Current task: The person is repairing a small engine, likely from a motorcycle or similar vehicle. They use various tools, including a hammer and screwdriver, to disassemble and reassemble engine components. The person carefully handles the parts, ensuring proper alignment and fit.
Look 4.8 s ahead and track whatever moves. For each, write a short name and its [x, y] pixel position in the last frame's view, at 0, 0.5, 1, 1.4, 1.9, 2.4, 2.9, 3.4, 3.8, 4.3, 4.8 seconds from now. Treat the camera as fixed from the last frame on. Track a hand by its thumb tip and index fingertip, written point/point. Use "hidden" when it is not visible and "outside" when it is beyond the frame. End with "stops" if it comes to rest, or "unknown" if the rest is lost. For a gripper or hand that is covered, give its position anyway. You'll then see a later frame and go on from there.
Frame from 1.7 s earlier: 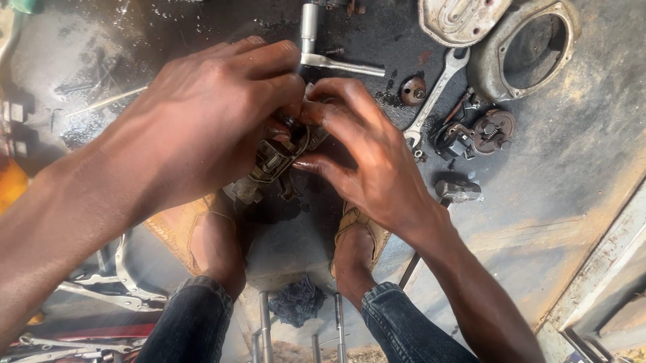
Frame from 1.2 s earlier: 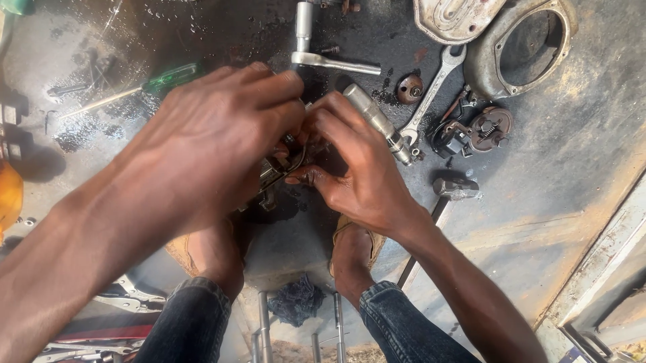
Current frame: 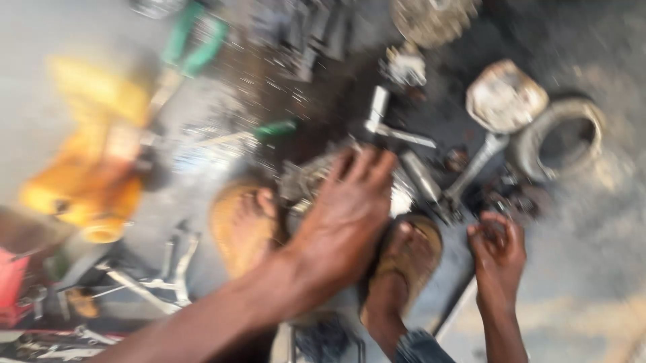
small engine block: [308, 187] [327, 187] [327, 187] [316, 173] [338, 180] [338, 185] [340, 187] [345, 211] [322, 163] [323, 194] [324, 226]
green-handled screwdriver: [252, 133] [252, 133] [303, 148] [497, 179] [477, 164] [440, 118] [387, 97] [531, 144] [488, 234] [442, 251] [445, 244]
left hand: [364, 221]/[373, 185] [220, 148]/[214, 115] [233, 176]/[243, 165] [364, 215]/[379, 189] [347, 221]/[368, 167] [355, 220]/[371, 171] [355, 223]/[377, 175] [337, 192]/[375, 170] [323, 170]/[390, 194] [342, 153]/[353, 160] [343, 175]/[367, 168]
right hand: [469, 230]/[486, 216] [447, 226]/[455, 213] [415, 205]/[425, 175] [500, 156]/[502, 150] [489, 141]/[503, 139] [424, 104]/[440, 103] [365, 96]/[375, 89] [501, 125]/[517, 128] [472, 225]/[471, 225] [445, 259]/[455, 240] [369, 209]/[380, 187]

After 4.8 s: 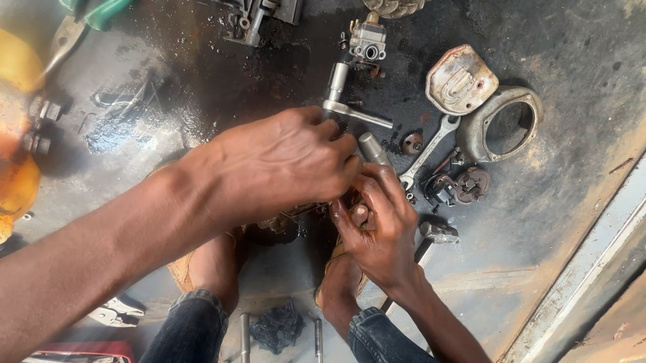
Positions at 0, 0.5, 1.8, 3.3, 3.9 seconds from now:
small engine block: [283, 217] [288, 213] [302, 177] [303, 205] [294, 217]
left hand: [306, 162]/[332, 155] [294, 151]/[323, 159] [277, 212]/[309, 144] [305, 256]/[307, 213] [275, 272]/[285, 201]
right hand: [335, 201]/[348, 177] [334, 197]/[345, 184] [326, 173]/[324, 131] [320, 264]/[316, 193] [281, 270]/[294, 190]

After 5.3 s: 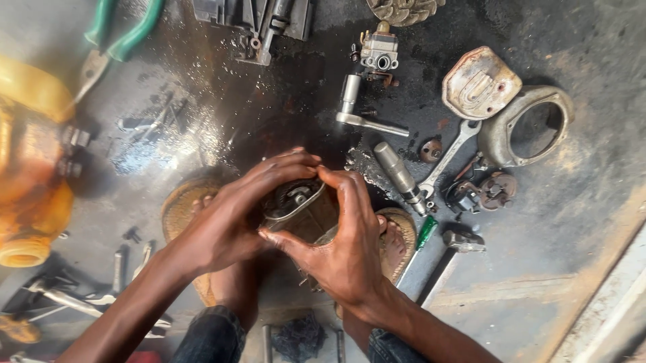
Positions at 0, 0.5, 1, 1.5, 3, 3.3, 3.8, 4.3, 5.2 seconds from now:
small engine block: [301, 217] [286, 227] [287, 211] [310, 212] [324, 213] [319, 217] [309, 215] [307, 222] [299, 235]
left hand: [290, 244]/[309, 169] [295, 236]/[289, 162] [304, 232]/[303, 163] [306, 234]/[309, 167] [313, 228]/[317, 159] [309, 220]/[311, 160] [298, 236]/[317, 157] [293, 232]/[314, 162] [313, 168]/[313, 160]
right hand: [268, 238]/[318, 174] [293, 220]/[318, 158] [311, 211]/[327, 165] [316, 212]/[332, 170] [327, 215]/[335, 171] [326, 214]/[333, 165] [325, 210]/[323, 162] [324, 207]/[328, 168] [324, 164]/[317, 157]

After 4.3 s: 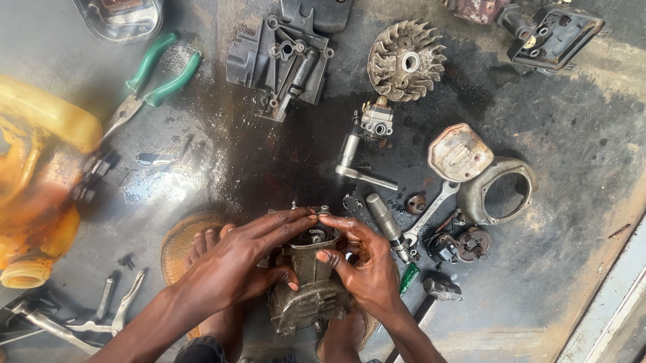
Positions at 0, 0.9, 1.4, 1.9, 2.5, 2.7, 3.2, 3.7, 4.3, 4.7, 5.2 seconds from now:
small engine block: [306, 277] [299, 291] stops
small metal rocker arm: hidden hidden hidden [308, 226] [313, 224] [312, 223] [313, 223] [309, 220] [308, 217] [310, 218] [309, 210]
small dark metal valve part: hidden hidden hidden hidden hidden hidden hidden hidden [289, 220] [274, 187] hidden
left hand: [288, 280]/[313, 218] [312, 224]/[313, 216] [308, 236]/[304, 228] [302, 238]/[295, 235] [299, 239]/[288, 238] [297, 240]/[287, 241] [299, 239]/[291, 236] [298, 238]/[294, 227] [284, 226]/[279, 217] [275, 195]/[267, 182] [234, 30]/[229, 9]
right hand: [317, 258]/[324, 221] [322, 220]/[315, 211] [318, 233]/[310, 231] [311, 227]/[306, 225] [305, 223]/[312, 209] [304, 222]/[312, 205] [304, 222]/[310, 209] [301, 223]/[309, 208] [298, 222]/[309, 208] [297, 223]/[308, 208] [293, 209]/[301, 189]

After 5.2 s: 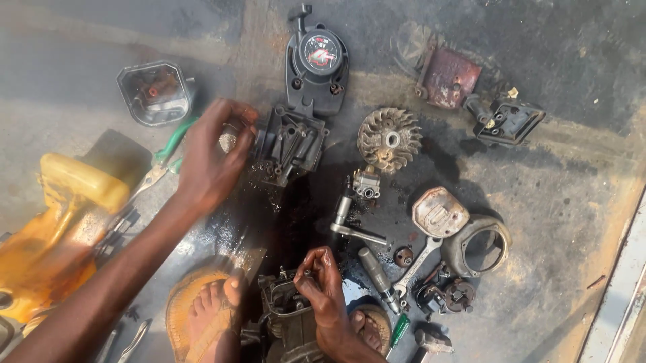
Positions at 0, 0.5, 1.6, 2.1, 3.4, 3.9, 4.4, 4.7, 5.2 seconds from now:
small engine block: [291, 323] [291, 323] [291, 323] [304, 360] [300, 356] [298, 349] [300, 349] [299, 350] [304, 347]
left hand: [253, 129]/[250, 115] [138, 88]/[164, 74] [137, 112]/[153, 104] [272, 342]/[300, 315] [280, 338]/[300, 329] [302, 347]/[293, 311] [305, 336]/[290, 289] [306, 334]/[291, 296] [296, 333]/[308, 315]
right hand: [294, 273]/[301, 253] [291, 258]/[302, 238] [293, 275]/[303, 258] [295, 288]/[306, 268] [294, 290]/[309, 260] [298, 289]/[309, 260] [298, 290]/[310, 260] [298, 289]/[306, 265] [333, 272]/[337, 255]

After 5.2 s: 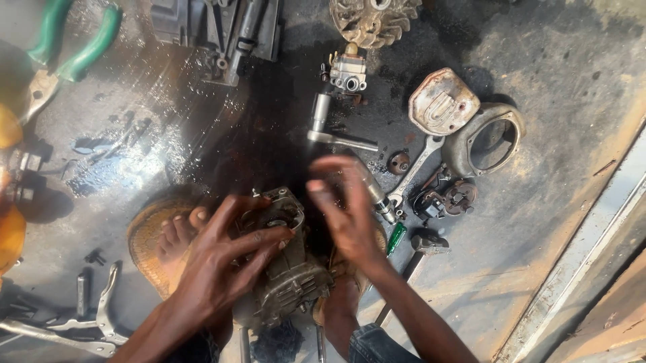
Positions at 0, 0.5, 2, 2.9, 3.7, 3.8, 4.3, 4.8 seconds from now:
small engine block: [286, 264] [285, 261] [280, 259] [278, 258] [293, 250] [292, 251] [298, 211] [281, 192]
steel cylindrical impact driver: [376, 196] [364, 189] [335, 249] [358, 270] [350, 164] [339, 170] [342, 171] [346, 172]
left hand: [277, 251]/[288, 231] [280, 246]/[287, 204] [277, 244]/[283, 201] [277, 244]/[279, 200] [280, 248]/[265, 201] [279, 246]/[262, 200] [288, 303]/[307, 251] [283, 277]/[296, 257]
right hand: [312, 181]/[316, 160] [361, 205]/[369, 178] [332, 252]/[341, 229] [326, 252]/[342, 233] [348, 175]/[358, 149] [330, 195]/[341, 162] [316, 286]/[327, 243] [308, 274]/[317, 232]

